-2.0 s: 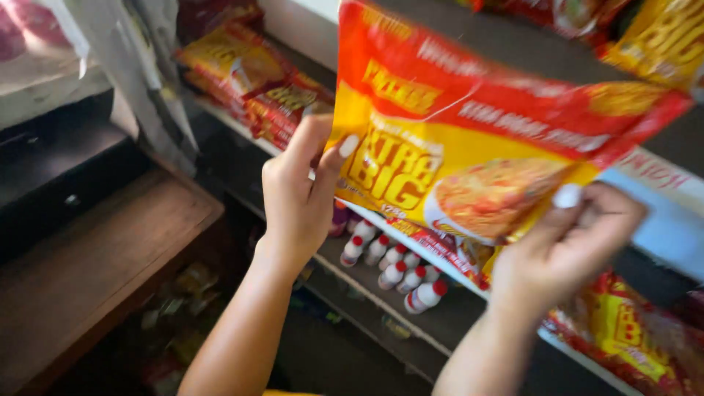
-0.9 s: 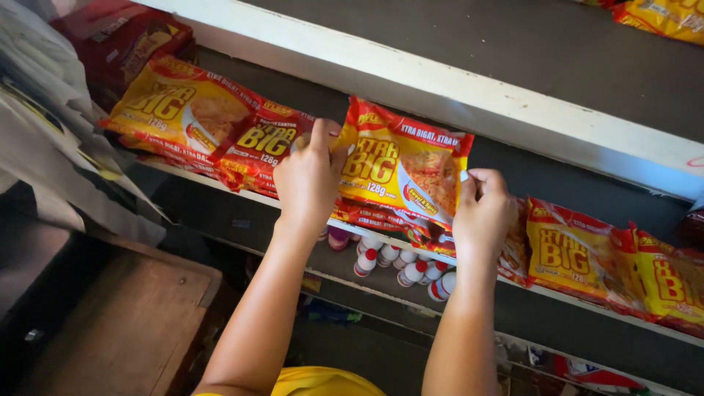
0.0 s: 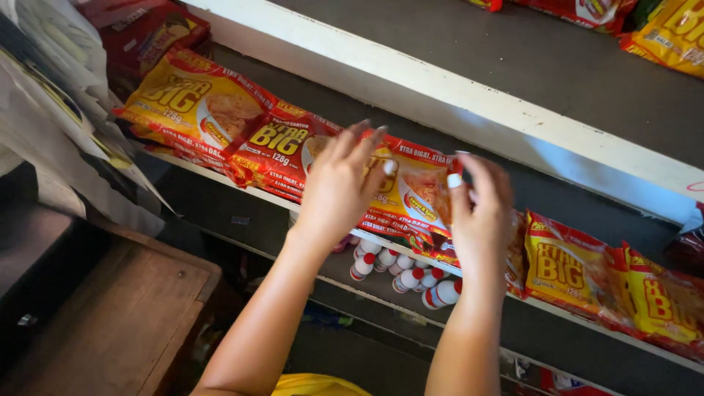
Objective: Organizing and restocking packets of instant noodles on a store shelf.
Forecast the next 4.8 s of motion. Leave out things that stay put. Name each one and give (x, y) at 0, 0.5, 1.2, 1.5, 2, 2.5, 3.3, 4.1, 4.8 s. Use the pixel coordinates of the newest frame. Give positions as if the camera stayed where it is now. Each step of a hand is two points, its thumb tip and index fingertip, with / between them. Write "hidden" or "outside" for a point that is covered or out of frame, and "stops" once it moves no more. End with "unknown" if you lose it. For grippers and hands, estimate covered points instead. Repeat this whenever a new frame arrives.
red Xtra Big noodle packet: (572, 11) (572, 11) (572, 11) (572, 11) outside outside outside (549, 245) (510, 217)
left hand: (378, 164)/(373, 136) (370, 173)/(368, 149) outside outside outside outside (597, 203)/(599, 196) (474, 228)/(461, 222) (453, 196)/(439, 195)
right hand: (456, 178)/(461, 156) (460, 196)/(459, 179) (624, 21)/(604, 7) outside outside outside outside (611, 251)/(607, 253) (559, 226)/(562, 225)

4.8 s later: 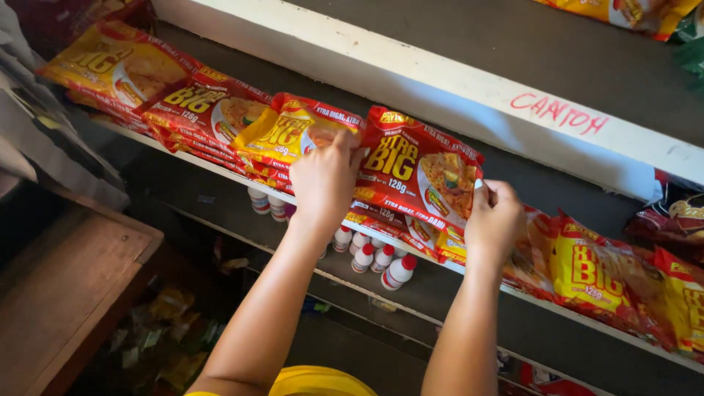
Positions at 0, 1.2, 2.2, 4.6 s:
red Xtra Big noodle packet: (420, 171) (403, 175) (432, 216) (432, 216)
yellow Xtra Big noodle packet: (621, 11) (621, 11) (621, 11) (615, 43)
left hand: (362, 150)/(349, 149) (375, 171)/(364, 158) (418, 192)/(433, 156) outside
right hand: (481, 185)/(485, 185) (438, 184)/(437, 169) (527, 202)/(521, 187) unknown

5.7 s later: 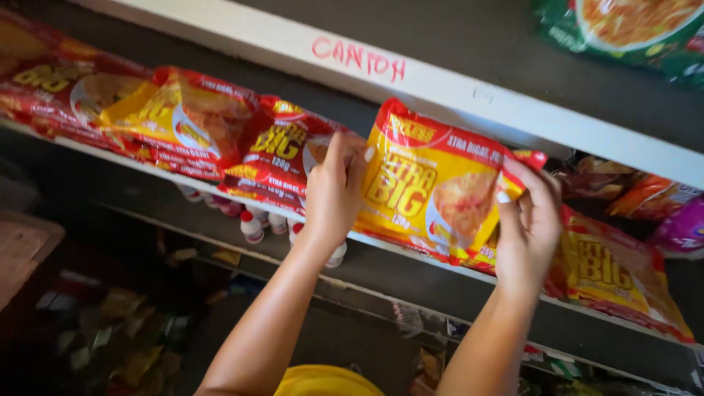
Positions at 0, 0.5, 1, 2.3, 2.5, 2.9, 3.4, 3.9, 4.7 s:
yellow Xtra Big noodle packet: (440, 187) (431, 197) (423, 200) (420, 206) stops
left hand: (362, 155)/(358, 147) (370, 158)/(363, 153) (364, 164)/(353, 159) (389, 202)/(386, 189) (376, 48)/(361, 31) outside outside outside (488, 204)/(533, 142)
right hand: (501, 191)/(512, 165) (490, 213)/(494, 172) (485, 212)/(476, 179) (446, 241)/(437, 210) (449, 144)/(432, 107) outside outside outside outside

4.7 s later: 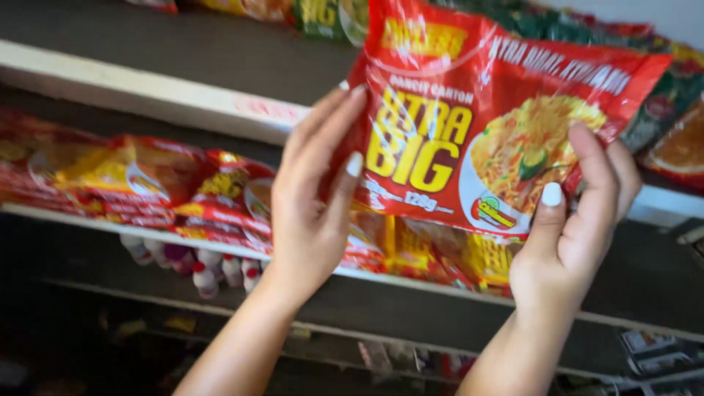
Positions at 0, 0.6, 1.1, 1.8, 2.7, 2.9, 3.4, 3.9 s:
red Xtra Big noodle packet: (484, 121) (474, 229) (444, 232) (440, 226) (441, 240) stops
green Xtra Big noodle packet: (330, 17) (330, 17) (330, 17) (330, 17) (330, 17) (330, 17) (330, 17) outside
left hand: (353, 165)/(355, 110) (414, 237)/(417, 208) (396, 237)/(403, 220) (402, 247)/(405, 236) (395, 249)/(407, 214) (291, 93)/(292, 58) outside (339, 16)/(335, 19)
right hand: (551, 189)/(572, 144) (530, 252)/(530, 223) (498, 247)/(493, 226) (502, 252)/(495, 234) (469, 256)/(462, 221) (451, 112)/(446, 88) outside outside

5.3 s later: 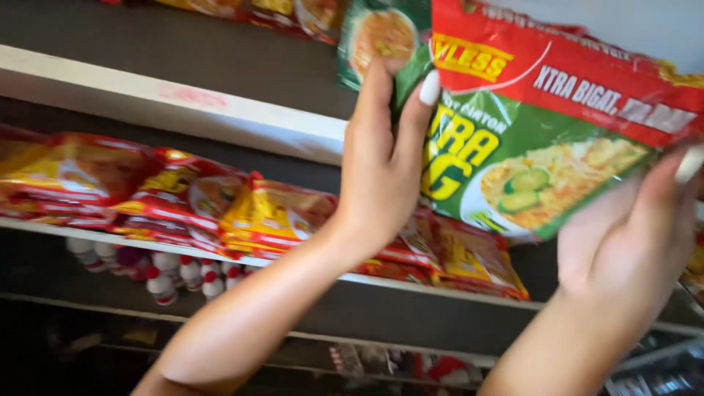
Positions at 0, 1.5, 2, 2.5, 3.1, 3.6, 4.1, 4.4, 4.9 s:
green Xtra Big noodle packet: (539, 132) (494, 226) (493, 238) (494, 239) (485, 250) (485, 250) hidden hidden hidden
left hand: (432, 83)/(424, 75) (451, 212)/(442, 202) (451, 224)/(445, 209) (451, 228)/(444, 216) (427, 224)/(421, 213) (254, 214)/(242, 208) (102, 212)/(85, 205) (10, 171)/outside outside
right hand: (663, 168)/(660, 117) (537, 226)/(538, 234) (536, 235)/(536, 239) (541, 242)/(545, 243) (523, 217)/(528, 214) (356, 206)/(362, 206) (211, 197)/(216, 196) (138, 173)/(141, 167) outside

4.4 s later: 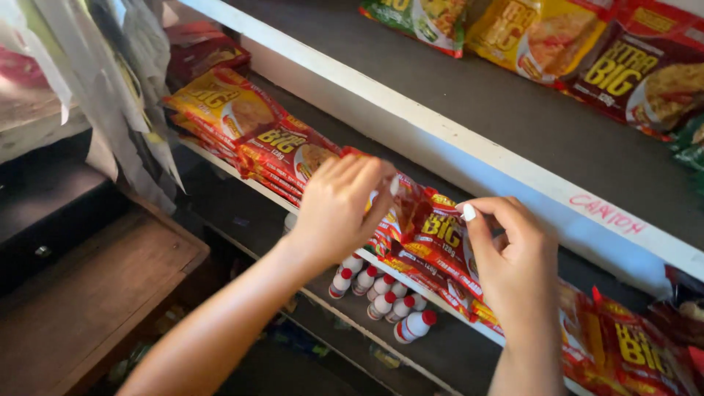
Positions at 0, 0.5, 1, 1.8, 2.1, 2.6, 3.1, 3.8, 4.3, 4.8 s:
green Xtra Big noodle packet: (420, 18) (420, 18) (434, 25) outside outside (327, 139) (311, 146) (298, 138) (295, 140) (291, 127)
left hand: (387, 189)/(383, 178) outside outside outside outside (229, 157)/(239, 107) (241, 145)/(247, 116) (247, 118)/(256, 99) (254, 111)/(255, 83) (277, 139)/(281, 108)
right hand: (467, 214)/(467, 208) (518, 30)/(527, 20) (486, 24)/(486, 24) outside (505, 82)/outside (371, 227)/(399, 147) (341, 200)/(358, 153) (350, 188)/(362, 156) (341, 173)/(346, 150) (314, 160)/(324, 130)

